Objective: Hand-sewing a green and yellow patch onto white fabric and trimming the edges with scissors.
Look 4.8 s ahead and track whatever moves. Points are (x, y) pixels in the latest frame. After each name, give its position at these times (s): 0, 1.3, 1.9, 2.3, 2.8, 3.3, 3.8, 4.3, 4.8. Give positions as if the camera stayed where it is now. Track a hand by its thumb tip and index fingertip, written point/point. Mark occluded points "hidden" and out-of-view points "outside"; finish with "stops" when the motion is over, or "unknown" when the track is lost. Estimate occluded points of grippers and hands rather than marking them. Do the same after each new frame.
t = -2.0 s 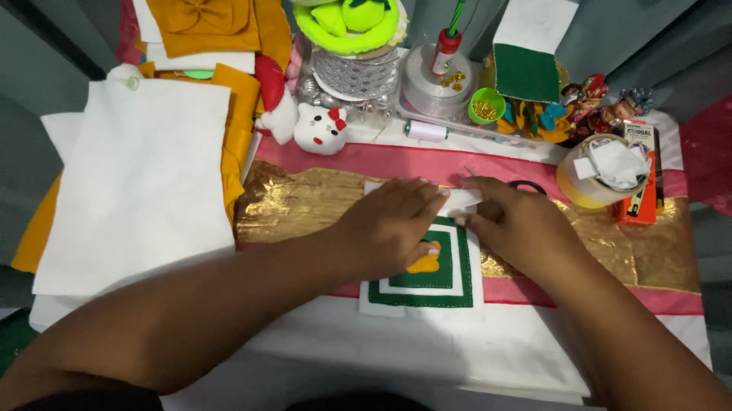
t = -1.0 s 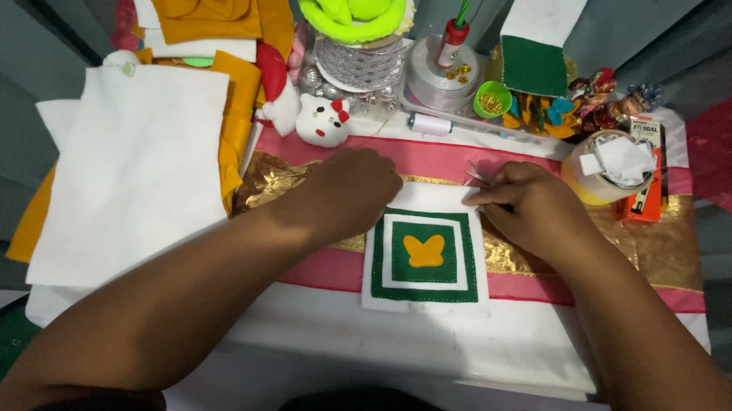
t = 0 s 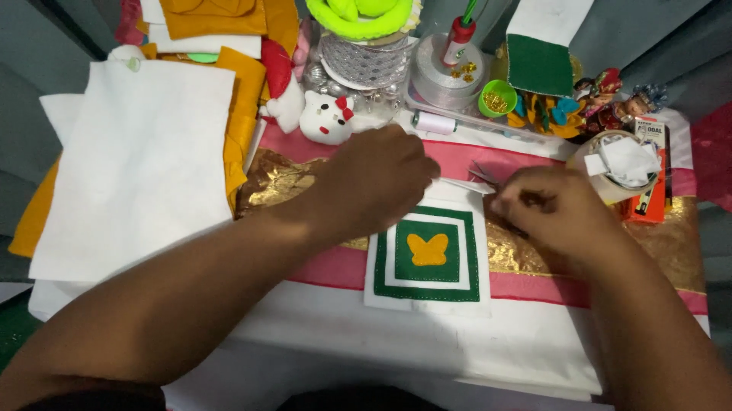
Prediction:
white felt with green and yellow butterfly patch: (428, 234) (428, 231) (439, 219) (473, 225) (463, 229) (428, 260) (454, 240) (336, 155) (354, 156)
left hand: (412, 180)/(411, 188) (426, 242)/(441, 201) (436, 198)/(451, 181) (437, 198)/(442, 176) (409, 124)/(410, 131) (424, 216)/(440, 198) (418, 201)/(456, 191) (341, 89)/(362, 109) (364, 121)/(365, 113)
right hand: (496, 204)/(501, 216) (495, 203)/(494, 203) (483, 201)/(480, 180) (510, 182)/(504, 169) (515, 221)/(494, 197) (653, 117)/(653, 108) (716, 110)/(717, 111) (618, 129)/(612, 122) (435, 207)/(433, 201)

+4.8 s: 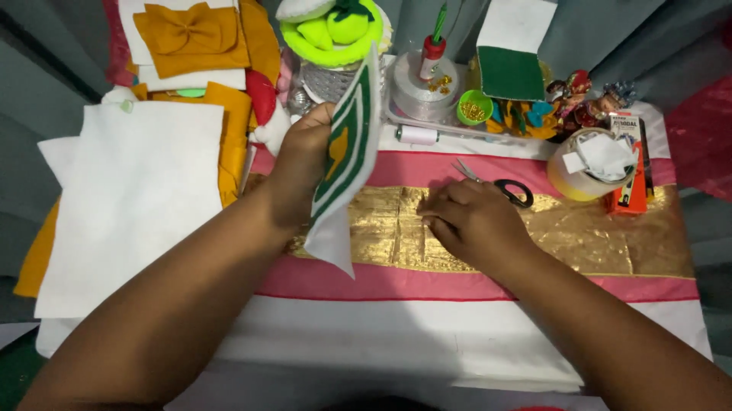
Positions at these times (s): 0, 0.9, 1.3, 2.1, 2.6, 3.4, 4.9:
white felt with green and yellow butterfly patch: (340, 177) (409, 268) stops
spool of white thread: (417, 135) (417, 135) (417, 135) (417, 135) (417, 135) (417, 135) (414, 171)
sewing needle: hidden hidden (426, 212) (427, 178) hidden hidden hidden
left hand: (349, 141)/(349, 134) (419, 206)/(432, 194) (435, 194)/(438, 206) (444, 196)/(452, 190) (438, 207)/(451, 201) (410, 220)/(412, 231) (394, 187)/(399, 190)
right hand: (425, 216)/(422, 210) (493, 175)/(486, 183) (440, 226)/(432, 216) (440, 221)/(434, 200) (449, 219)/(446, 217) (650, 138)/(658, 146) (443, 182)/(439, 151)

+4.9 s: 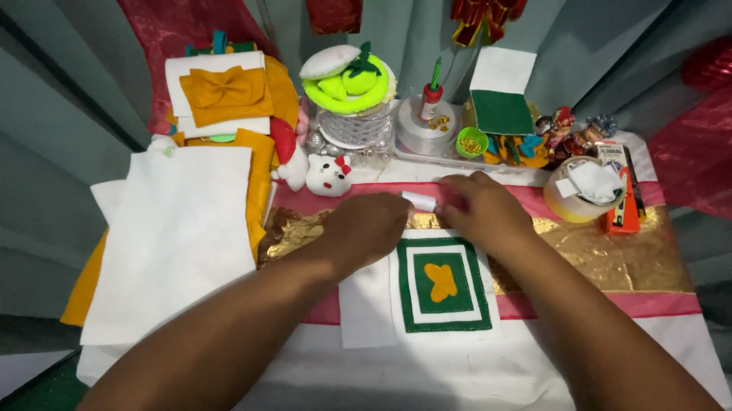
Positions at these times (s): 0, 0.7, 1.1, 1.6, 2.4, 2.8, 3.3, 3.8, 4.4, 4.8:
spool of white thread: (420, 202) (430, 197) (430, 199) (438, 202) (428, 197) (413, 196) (406, 198) (397, 201) stops
sewing needle: hidden (411, 180) hidden hidden hidden (409, 182) (421, 195) (435, 209) (433, 212) (422, 197)
left hand: (403, 217)/(407, 220) (421, 196)/(425, 187) (417, 194)/(423, 190) (423, 198)/(433, 201) (409, 202)/(419, 196) (398, 199)/(416, 200) (422, 213)/(433, 208) (443, 228)/(456, 225) (440, 226)/(453, 224) (428, 216)/(436, 211)
right hand: (446, 211)/(442, 183) (440, 209)/(431, 214) (443, 202)/(445, 181) (438, 222)/(427, 212) (521, 156)/(523, 157) (589, 127)/(588, 129) (489, 192)/(485, 187) (465, 210)/(454, 203) (451, 215)/(441, 214) (517, 209)/(500, 177)

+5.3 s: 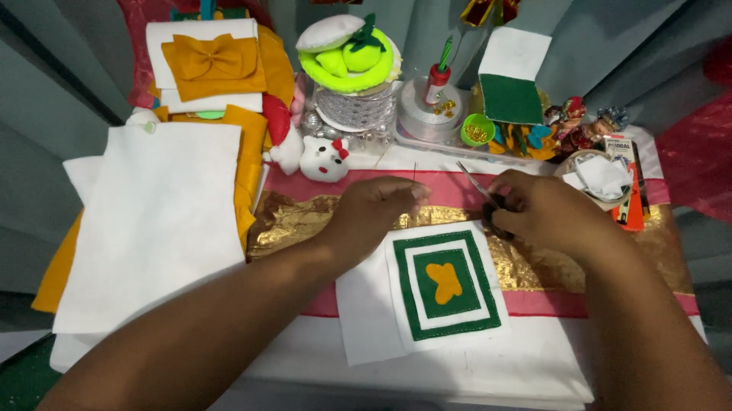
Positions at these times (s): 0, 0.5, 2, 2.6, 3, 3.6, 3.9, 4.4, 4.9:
black-handled scissors: (487, 198) (468, 203) (477, 198) stops
sewing needle: (414, 175) (413, 173) (436, 197) (435, 197) (429, 191) (418, 187) (417, 189) stops
left hand: (422, 190)/(430, 187) (418, 191)/(427, 183) (444, 215)/(454, 204) (443, 217)/(453, 210) (430, 212)/(439, 202) (426, 199)/(431, 199) stops
right hand: (495, 216)/(490, 198) (479, 217)/(462, 203) (443, 213)/(442, 192) (464, 197)/(460, 194) (471, 191)/(468, 199) (436, 214)/(433, 225) (430, 217)/(428, 227) stops

